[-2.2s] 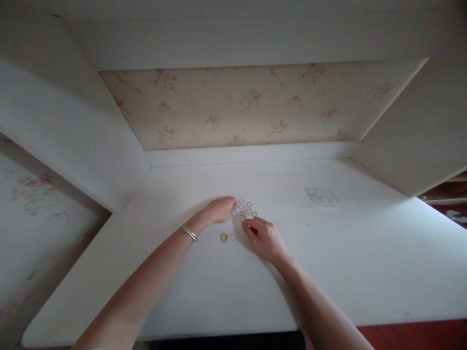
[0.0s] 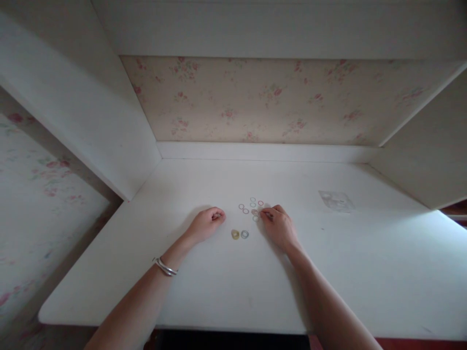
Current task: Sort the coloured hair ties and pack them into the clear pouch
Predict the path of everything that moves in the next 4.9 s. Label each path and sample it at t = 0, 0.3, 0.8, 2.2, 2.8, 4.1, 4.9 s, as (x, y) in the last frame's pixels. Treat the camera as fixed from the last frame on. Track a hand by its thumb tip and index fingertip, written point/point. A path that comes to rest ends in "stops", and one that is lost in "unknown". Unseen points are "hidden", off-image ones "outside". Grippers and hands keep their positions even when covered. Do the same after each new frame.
light blue hair tie: (260, 210) (265, 210) (250, 226) (244, 234) (244, 234) hidden hidden
pink hair tie: hidden hidden hidden (258, 216) (260, 219) (253, 233) (253, 233)
left hand: (224, 217)/(225, 218) (224, 217)/(225, 218) (223, 217)/(225, 218) (224, 218)/(225, 218) (224, 218)/(225, 218) (252, 215)/(253, 216) (258, 209)/(258, 213)
right hand: (263, 213)/(260, 213) (266, 211)/(263, 211) (255, 228)/(248, 228) (261, 222)/(257, 220) (262, 221)/(261, 223) (277, 214)/(273, 215) (284, 212)/(278, 212)

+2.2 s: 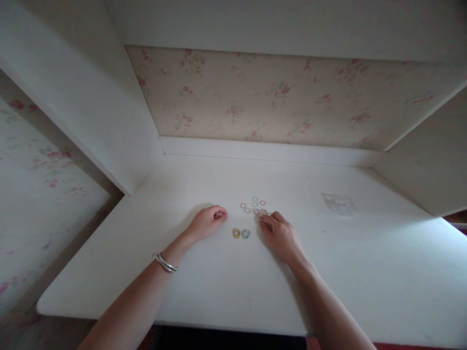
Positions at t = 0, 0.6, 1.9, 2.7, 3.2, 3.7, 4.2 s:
pink hair tie: (260, 216) (262, 219) (255, 232) (255, 232) hidden hidden hidden
red hair tie: (255, 211) (255, 211) (255, 211) (259, 209) (256, 231) stops
left hand: (226, 216)/(226, 217) (226, 216)/(226, 217) (254, 214)/(255, 215) (260, 209)/(260, 212) (261, 232)/(257, 237) (247, 212)/(248, 213) (228, 216)/(230, 216)
right hand: (263, 222)/(259, 219) (264, 221)/(262, 223) (280, 215)/(276, 216) (287, 212)/(281, 213) (282, 214)/(277, 215) (278, 216)/(273, 216) (275, 218)/(271, 217)

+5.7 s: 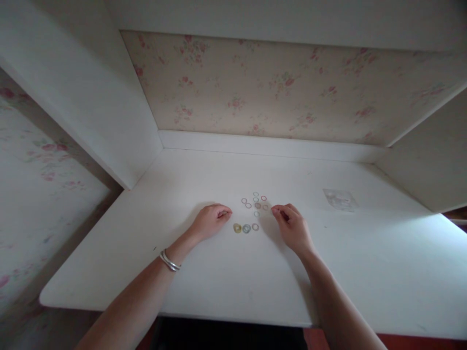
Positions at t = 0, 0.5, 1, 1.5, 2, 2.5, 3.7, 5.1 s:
pink hair tie: (271, 209) (255, 226) (255, 228) (255, 230) hidden hidden hidden hidden
red hair tie: (258, 205) (258, 205) (258, 205) (258, 205) (258, 205) (256, 203) (253, 207) (255, 230)
left hand: (230, 214)/(233, 214) (229, 214)/(233, 214) (230, 215)/(233, 215) (232, 212)/(235, 213) (261, 207)/(258, 210) (258, 204)/(255, 207) (255, 208)/(255, 211) (232, 211)/(233, 212)
right hand: (276, 210)/(272, 212) (261, 227)/(255, 229) (259, 229)/(255, 233) (273, 215)/(268, 217) (281, 212)/(275, 214) (281, 212)/(274, 213) (278, 213)/(272, 214) (272, 215)/(267, 215)

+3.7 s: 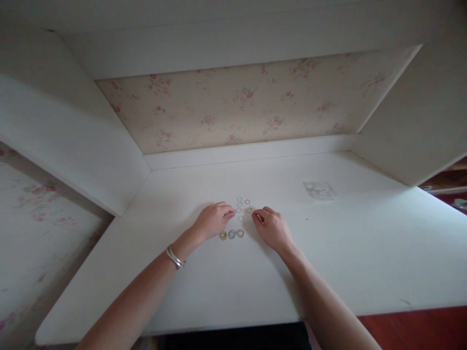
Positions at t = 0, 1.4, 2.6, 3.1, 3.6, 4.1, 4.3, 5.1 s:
red hair tie: (236, 212) (240, 234) hidden hidden hidden hidden hidden hidden
orange hair tie: (249, 210) (250, 216) (237, 233) hidden hidden hidden hidden hidden
pink hair tie: (240, 210) (240, 210) (240, 210) (239, 209) (241, 213) (242, 233) stops
left hand: (234, 213)/(235, 216) (213, 220)/(216, 221) (216, 220)/(218, 221) (239, 213)/(239, 215) (239, 215)/(241, 217) (234, 232)/(241, 235) (237, 232)/(241, 236) (211, 220)/(213, 221)
right hand: (256, 214)/(252, 217) (253, 217)/(250, 218) (249, 219)/(247, 221) (257, 213)/(253, 214) (258, 212)/(254, 215) (256, 214)/(253, 216) (257, 213)/(252, 216) (248, 202)/(247, 205)

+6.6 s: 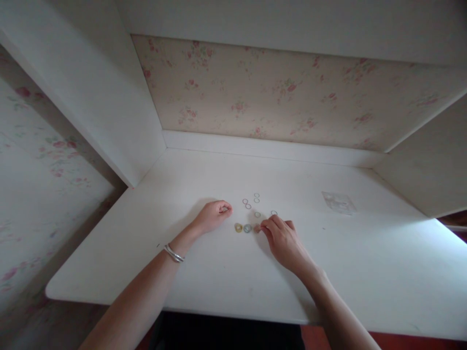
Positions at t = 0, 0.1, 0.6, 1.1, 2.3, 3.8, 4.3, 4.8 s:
purple hair tie: (248, 206) (248, 206) (248, 206) (248, 206) (248, 206) (249, 216) (251, 227) (250, 228)
green hair tie: (257, 214) (257, 214) (259, 215) (259, 215) (266, 229) stops
left hand: (232, 211)/(232, 211) (232, 211)/(232, 211) (233, 211)/(233, 212) (233, 212)/(233, 213) (234, 210)/(233, 211) (251, 217)/(249, 220) (252, 225)/(251, 231) (230, 213)/(232, 215)
right hand: (265, 228)/(261, 229) (268, 224)/(265, 226) (264, 218)/(261, 222) (267, 218)/(261, 218) (272, 233)/(268, 234) (284, 221)/(279, 220) (282, 220)/(275, 214) (280, 218)/(278, 221)

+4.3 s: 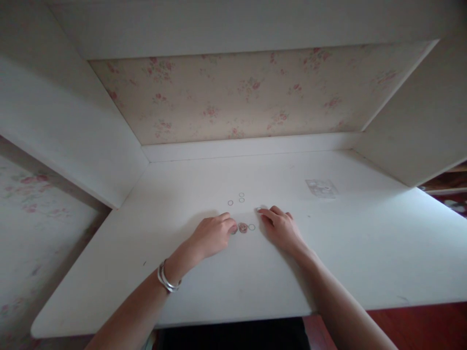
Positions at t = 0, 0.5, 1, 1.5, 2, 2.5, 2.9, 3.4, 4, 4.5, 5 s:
purple hair tie: (231, 202) (231, 202) (231, 202) (231, 202) (231, 202) (230, 206) (234, 227) (233, 228) hidden hidden hidden
green hair tie: (242, 199) (242, 199) (242, 199) (242, 199) (242, 199) (242, 199) (242, 199) (242, 199) (242, 198) (248, 207) (251, 226)
dark blue hair tie: (260, 210) (261, 213) (239, 228) (232, 230) (233, 229) hidden hidden hidden hidden hidden hidden
left hand: (233, 227)/(234, 232) (212, 218)/(216, 220) (212, 219)/(217, 221) (211, 219)/(216, 221) (225, 211)/(228, 209) (230, 209)/(231, 212) (232, 226)/(234, 230) (229, 220)/(230, 222) (218, 218)/(218, 219) stops
right hand: (265, 216)/(258, 211) (264, 214)/(262, 217) (243, 228)/(241, 231) (235, 230)/(234, 232) (274, 213)/(272, 216) (275, 215)/(271, 216) (274, 216)/(270, 217) (272, 216)/(268, 218) (244, 201)/(242, 201) (248, 206)/(246, 209) (256, 228)/(252, 230)

